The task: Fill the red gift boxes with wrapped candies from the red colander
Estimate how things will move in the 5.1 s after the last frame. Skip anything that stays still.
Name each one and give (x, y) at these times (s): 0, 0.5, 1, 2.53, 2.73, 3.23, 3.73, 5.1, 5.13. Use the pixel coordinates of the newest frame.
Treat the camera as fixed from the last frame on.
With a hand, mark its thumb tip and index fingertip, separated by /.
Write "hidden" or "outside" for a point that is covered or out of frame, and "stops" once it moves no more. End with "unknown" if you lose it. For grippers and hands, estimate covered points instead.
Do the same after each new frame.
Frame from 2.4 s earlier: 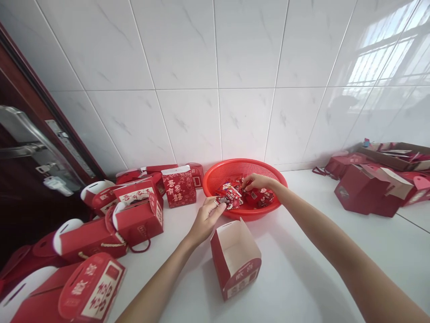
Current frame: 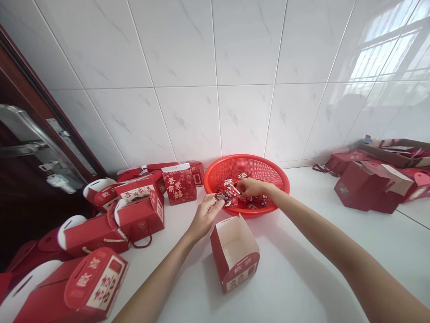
left hand: (224, 200)/(223, 211) (224, 200)/(224, 210) (224, 200)/(224, 212) (225, 200)/(224, 211) (225, 200)/(222, 212) (225, 199)/(223, 211) (222, 197)/(225, 205) (217, 193)/(221, 200) (217, 193)/(220, 201)
right hand: (244, 198)/(243, 195) (248, 211)/(243, 205) unknown

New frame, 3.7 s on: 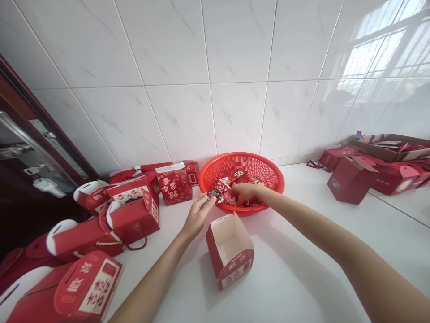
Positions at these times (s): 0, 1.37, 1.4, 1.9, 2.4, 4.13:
red gift box with rounded flaps: (230, 251) (230, 251) (230, 251) (230, 251) (230, 251) (232, 273)
bunch of red wrapped candies: (221, 189) (216, 188) (216, 188) (216, 188) (216, 187) outside
left hand: (217, 196)/(220, 204) (212, 192)/(216, 199) (212, 192)/(215, 200) (212, 192)/(216, 200) (213, 193)/(214, 201) outside

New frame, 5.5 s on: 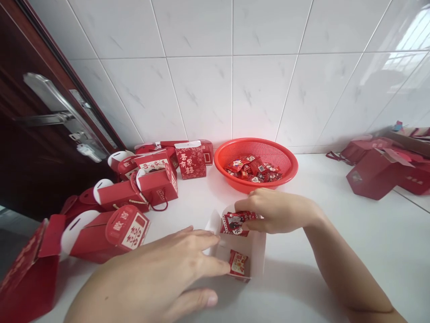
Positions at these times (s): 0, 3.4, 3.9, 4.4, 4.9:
red gift box with rounded flaps: (239, 249) (242, 237) (241, 234) (240, 234) (238, 222)
bunch of red wrapped candies: (237, 223) (238, 237) hidden hidden hidden
left hand: (209, 299)/(236, 282) (227, 291)/(239, 265) (235, 303)/(259, 238) (240, 297)/(260, 238) (230, 220)/(242, 210)
right hand: (246, 224)/(250, 226) (254, 231)/(226, 213) (255, 226)/(248, 215) (253, 230)/(247, 208) (245, 215)/(245, 206)

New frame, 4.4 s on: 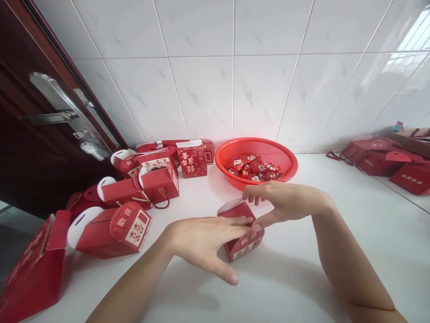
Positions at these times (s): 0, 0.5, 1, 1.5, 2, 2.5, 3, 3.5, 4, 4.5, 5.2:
red gift box with rounded flaps: (241, 231) (238, 219) stops
left hand: (240, 290)/(260, 235) (231, 217)/(242, 207) (233, 213)/(230, 207) (232, 216)/(232, 202) (235, 216)/(235, 212) (237, 231)/(237, 212) (237, 232)/(240, 206) (237, 232)/(242, 207) (234, 216)/(239, 207) (236, 216)/(238, 206) (237, 217)/(237, 206)
right hand: (253, 227)/(248, 206) (245, 213)/(245, 204) unknown

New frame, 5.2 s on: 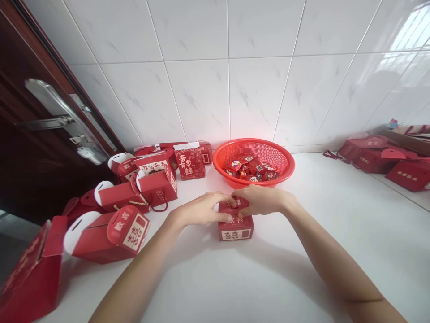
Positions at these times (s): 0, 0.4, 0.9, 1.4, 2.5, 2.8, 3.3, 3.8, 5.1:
red gift box with rounded flaps: (236, 220) (236, 220) (236, 220) (236, 220) (236, 220) (235, 220) (237, 222) (285, 224) (352, 189)
left hand: (235, 218)/(235, 207) (235, 220)/(235, 208) (235, 220)/(237, 207) (235, 220)/(237, 207) (235, 221)/(239, 206) (234, 219)/(239, 205) (219, 205)/(226, 201) (206, 205)/(214, 217) (129, 188)/(132, 183)
right hand: (239, 215)/(242, 210) (239, 216)/(241, 210) (240, 217)/(241, 209) (239, 216)/(240, 209) (239, 215)/(239, 209) (238, 219)/(238, 209) (247, 228)/(226, 202) (300, 219)/(273, 193) unknown

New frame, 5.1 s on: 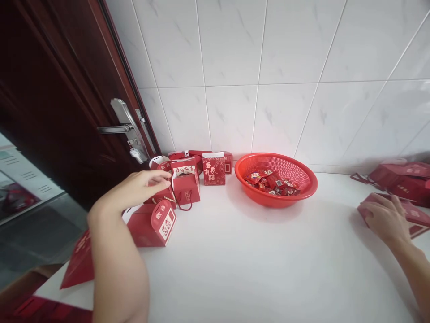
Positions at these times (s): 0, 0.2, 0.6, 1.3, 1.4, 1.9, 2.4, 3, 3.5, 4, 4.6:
red gift box with rounded flaps: (383, 214) (391, 212) (402, 214) stops
red gift box with rounded flaps: (152, 224) (152, 224) (172, 224) (250, 231) (250, 231) (245, 233) (246, 229) (247, 232) (245, 229) (245, 226) (250, 225)
left hand: (173, 184)/(173, 181) (174, 199)/(171, 195) (183, 205)/(187, 200) (243, 200)/(246, 198) (243, 209)/(247, 208) (238, 209)/(245, 214) (244, 208)/(251, 214) (233, 208)/(243, 207) (244, 218)/(241, 203) (248, 235)/(248, 200) (248, 230)/(254, 200)

